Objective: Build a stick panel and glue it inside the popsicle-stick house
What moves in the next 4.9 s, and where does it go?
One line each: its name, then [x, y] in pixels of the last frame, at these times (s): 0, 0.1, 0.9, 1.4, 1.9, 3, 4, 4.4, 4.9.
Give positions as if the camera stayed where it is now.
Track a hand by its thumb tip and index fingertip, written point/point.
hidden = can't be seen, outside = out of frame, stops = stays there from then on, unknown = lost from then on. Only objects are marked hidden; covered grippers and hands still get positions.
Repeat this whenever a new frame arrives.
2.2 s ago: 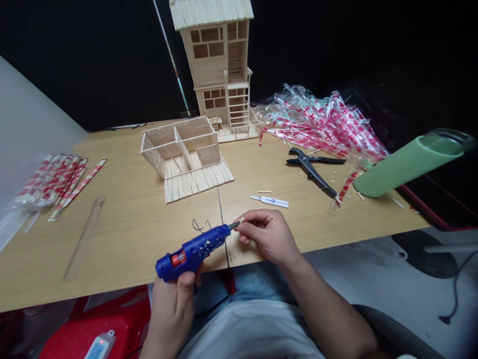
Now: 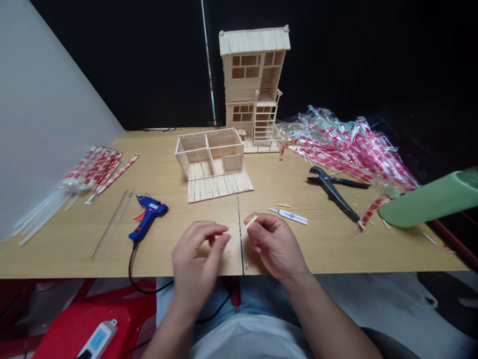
short wooden stick piece: [252, 221] [253, 223] [249, 224] [251, 230] [251, 235] hidden hidden hidden hidden
left hand: [225, 234]/[226, 233] [243, 235]/[243, 234] [242, 228]/[241, 231] [245, 232]/[242, 234] [246, 233]/[244, 233] [241, 230]/[240, 234] [242, 231]/[244, 238] stops
right hand: [248, 224]/[250, 228] [251, 226]/[252, 230] [248, 225]/[247, 227] [262, 228]/[263, 228] [263, 237]/[260, 237] [251, 160]/[250, 162] [246, 162]/[246, 165] stops

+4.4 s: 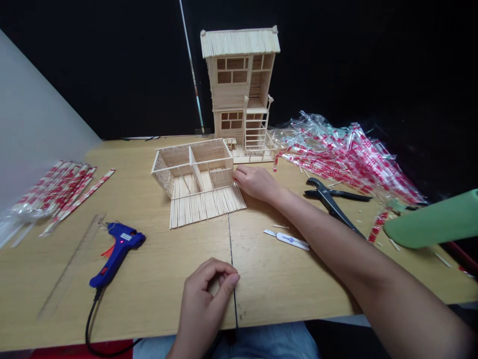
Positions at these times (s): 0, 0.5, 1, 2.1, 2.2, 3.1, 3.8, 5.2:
right hand: [237, 178]/[238, 181] [236, 178]/[237, 181] [234, 180]/[236, 182] [235, 182]/[235, 182] [234, 183]/[234, 183] [234, 184]/[232, 185] [234, 186]/[233, 185] [249, 207]/[247, 203]

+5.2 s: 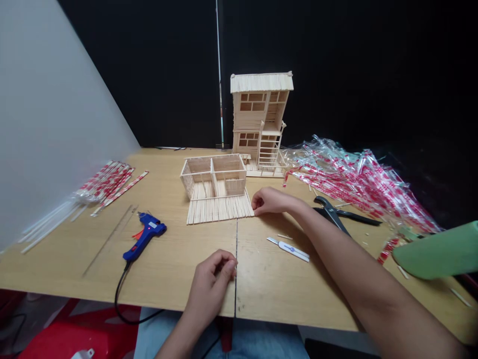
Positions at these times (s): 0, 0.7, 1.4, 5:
right hand: [257, 214]/[255, 211] [265, 200]/[258, 200] [253, 197]/[249, 197] [213, 255]/[218, 260]

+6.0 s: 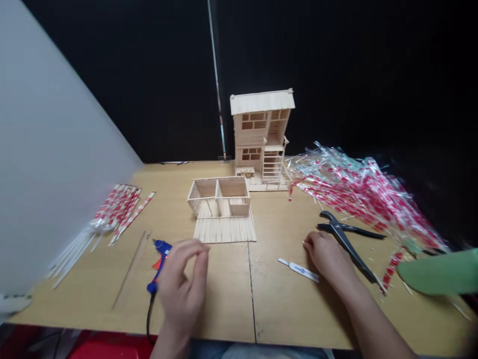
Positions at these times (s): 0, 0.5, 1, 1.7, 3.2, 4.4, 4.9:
roofless two-room stick house: [221, 207] [220, 209] [228, 211] stops
right hand: [304, 241]/[305, 244] [250, 235]/[250, 223] [260, 234]/[261, 226] [256, 224]/[251, 206] [241, 266]/[239, 270] [256, 286]/[252, 292] [272, 261]/[276, 277]

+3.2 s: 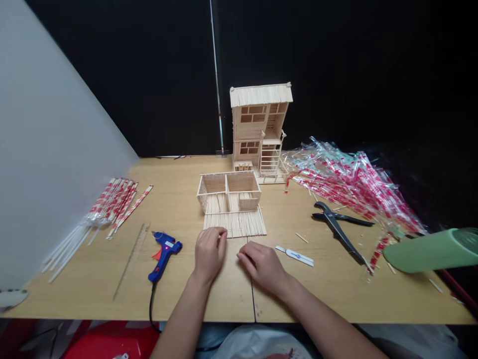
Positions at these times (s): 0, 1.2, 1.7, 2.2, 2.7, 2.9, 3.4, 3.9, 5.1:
thin wooden stick: hidden hidden hidden hidden [297, 183] [300, 186] [237, 230] [213, 216] [205, 214]
left hand: [225, 234]/[227, 235] [250, 273]/[241, 280] unknown
right hand: [241, 253]/[240, 257] [257, 269]/[253, 274] [271, 247]/[276, 261] [316, 188]/[316, 192] [301, 193]/[303, 194] [303, 190]/[304, 196] [238, 232]/[241, 229] [212, 210]/[211, 213] [202, 202]/[202, 203]

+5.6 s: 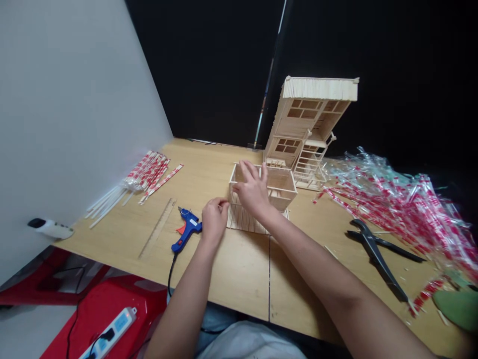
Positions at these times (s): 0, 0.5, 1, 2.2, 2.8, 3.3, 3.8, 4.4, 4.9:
left hand: [226, 203]/[228, 202] [230, 198]/[231, 196] stops
right hand: [233, 187]/[234, 191] [232, 187]/[232, 191] [233, 187]/[233, 191] [274, 193]/[271, 192] [232, 193]/[230, 191] stops

